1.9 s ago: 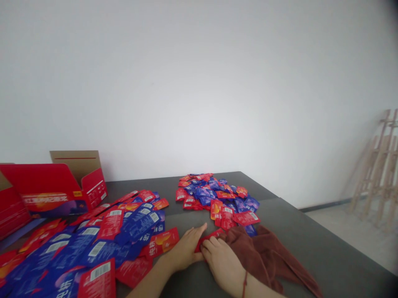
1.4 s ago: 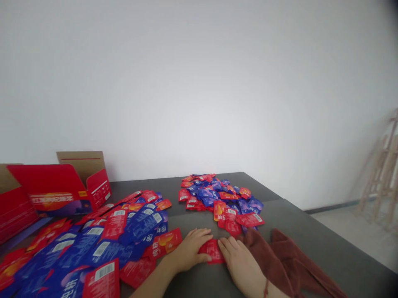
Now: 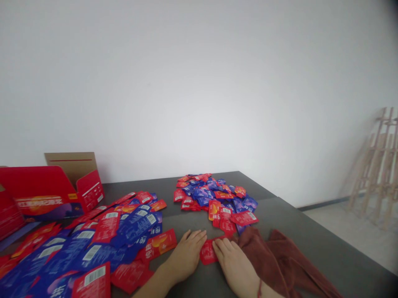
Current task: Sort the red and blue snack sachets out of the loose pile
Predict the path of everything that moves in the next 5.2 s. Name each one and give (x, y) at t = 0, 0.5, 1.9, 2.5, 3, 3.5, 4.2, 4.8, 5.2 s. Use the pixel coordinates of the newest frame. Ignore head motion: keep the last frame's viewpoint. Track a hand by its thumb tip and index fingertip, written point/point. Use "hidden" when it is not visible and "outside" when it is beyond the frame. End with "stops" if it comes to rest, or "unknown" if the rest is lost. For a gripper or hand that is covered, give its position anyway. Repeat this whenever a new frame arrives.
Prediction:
brown cloth: (280, 262) (279, 250) (274, 248) (283, 258) (274, 256) (267, 257) (262, 256) (270, 261) (270, 260)
red snack sachet: (211, 251) (213, 247) (135, 221) stops
red snack sachet: (215, 210) (215, 210) (216, 214) (211, 237) (210, 236) (204, 238) (199, 239) (203, 240) (208, 237)
left hand: (197, 253)/(210, 240) (207, 258)/(207, 234) (213, 212)/(210, 211) (195, 238)/(198, 228) (193, 241)/(199, 229) (190, 240)/(197, 226) (192, 240)/(200, 229) stops
right hand: (222, 256)/(212, 245) (229, 233)/(219, 229) (231, 260)/(228, 243) (230, 231)/(224, 224) (217, 253)/(207, 245) (212, 238)/(209, 235) (209, 243)/(202, 234) (216, 244)/(208, 234) (220, 257)/(206, 242)

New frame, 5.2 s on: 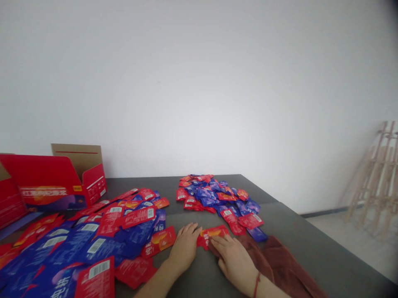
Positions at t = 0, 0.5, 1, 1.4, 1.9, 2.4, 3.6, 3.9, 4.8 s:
brown cloth: (274, 263) (268, 258) (262, 257) (277, 261) (280, 262) (276, 258) (274, 258) (269, 256) (279, 261)
left hand: (193, 240)/(202, 229) (193, 240)/(202, 230) (195, 239)/(204, 230) (194, 240)/(204, 231) (192, 241)/(204, 231) (192, 242)/(204, 231) (206, 251)/(205, 233) stops
right hand: (222, 257)/(209, 242) (212, 252)/(201, 241) (206, 253)/(198, 243) (218, 242)/(211, 237) (222, 238)/(218, 234) (220, 242)/(212, 236) (219, 242)/(212, 236) (213, 248)/(205, 239) (222, 242)/(216, 236)

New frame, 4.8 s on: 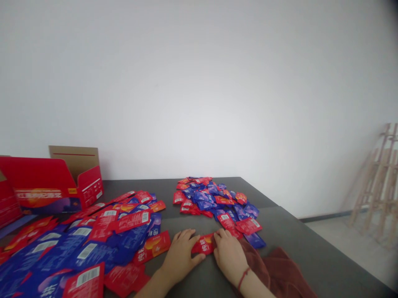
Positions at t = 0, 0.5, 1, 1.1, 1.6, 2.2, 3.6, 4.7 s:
brown cloth: (277, 270) (274, 267) (269, 265) (273, 265) (269, 265) (273, 264) (275, 262) (272, 263)
red snack sachet: (227, 222) (227, 222) (227, 222) (227, 222) (227, 222) (227, 222) (231, 226) (212, 245)
left hand: (201, 257)/(202, 238) (202, 257)/(201, 237) (201, 257)/(201, 238) (202, 257)/(201, 238) (201, 261)/(202, 238) (202, 261)/(201, 239) (222, 228)/(232, 224) (219, 282)/(216, 249)
right hand: (218, 248)/(212, 242) (218, 246)/(212, 243) (212, 252)/(205, 246) (217, 247)/(211, 243) (212, 255)/(203, 252) (218, 244)/(211, 239) (219, 254)/(210, 255) (221, 245)/(207, 237)

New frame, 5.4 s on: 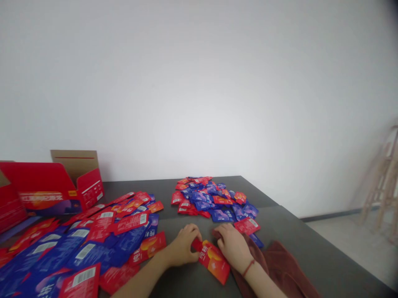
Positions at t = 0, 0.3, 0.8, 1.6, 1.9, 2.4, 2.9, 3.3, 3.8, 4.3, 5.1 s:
brown cloth: (277, 267) (274, 266) (268, 268) (260, 267) (277, 269) (269, 266) (262, 268) (282, 272) (285, 273) (272, 268) (277, 272)
red snack sachet: (213, 260) (205, 246) (201, 251) (207, 241) (202, 247) (201, 244) (207, 240) (203, 246) (205, 246) (201, 247) (199, 249)
left hand: (197, 256)/(201, 246) (188, 243)/(189, 242) (193, 244)/(195, 232) (193, 241)/(196, 231) (193, 241)/(197, 231) (192, 241)/(197, 231) (192, 240)/(196, 231) (193, 239)/(196, 229) (192, 238)/(195, 229) stops
right hand: (223, 238)/(215, 237) (219, 237)/(209, 228) (208, 250)/(201, 245) (203, 257)/(198, 249) (217, 248)/(212, 243) (213, 257)/(203, 247) (202, 258)/(196, 252) (216, 244)/(213, 242) (220, 245)/(216, 248) (212, 250)/(206, 248) (214, 251)/(207, 247)

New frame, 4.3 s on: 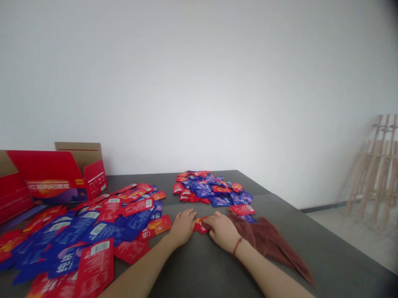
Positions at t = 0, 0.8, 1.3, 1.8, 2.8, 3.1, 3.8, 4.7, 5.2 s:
brown cloth: (264, 240) (269, 242) (257, 238) (258, 238) (277, 244) stops
left hand: (193, 221)/(197, 214) (191, 222)/(198, 215) (191, 222)/(198, 215) (191, 221)/(198, 215) (191, 221)/(198, 215) (192, 221)/(200, 216) (193, 222)/(202, 217) (202, 239)/(205, 228) (194, 221)/(200, 216)
right hand: (212, 228)/(207, 228) (214, 230)/(208, 228) (204, 238)/(195, 232) (204, 231)/(198, 227) (217, 232)/(213, 236) (219, 220)/(213, 216) (221, 224)/(215, 222) (221, 220)/(214, 216) (221, 219)/(211, 210)

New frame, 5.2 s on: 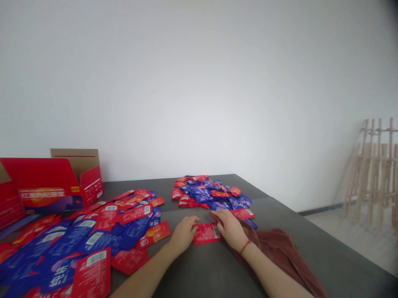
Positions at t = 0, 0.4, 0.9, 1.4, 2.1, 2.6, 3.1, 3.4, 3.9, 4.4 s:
brown cloth: (277, 250) (265, 245) (275, 246) (253, 245) (264, 247) (271, 248) (264, 245) (261, 243) (251, 245) (263, 248)
red snack sachet: (206, 233) (202, 236) (205, 234) (197, 236) (202, 233) (204, 234) (200, 234) (199, 236) (202, 230) (198, 236)
right hand: (220, 224)/(210, 215) (208, 232)/(204, 232) (221, 238)/(213, 231) (200, 244)/(192, 241) (213, 243)/(205, 241) (217, 229)/(211, 226) (210, 230)/(206, 229) (210, 239)/(202, 234) (197, 243)/(193, 240) (207, 236)/(203, 235)

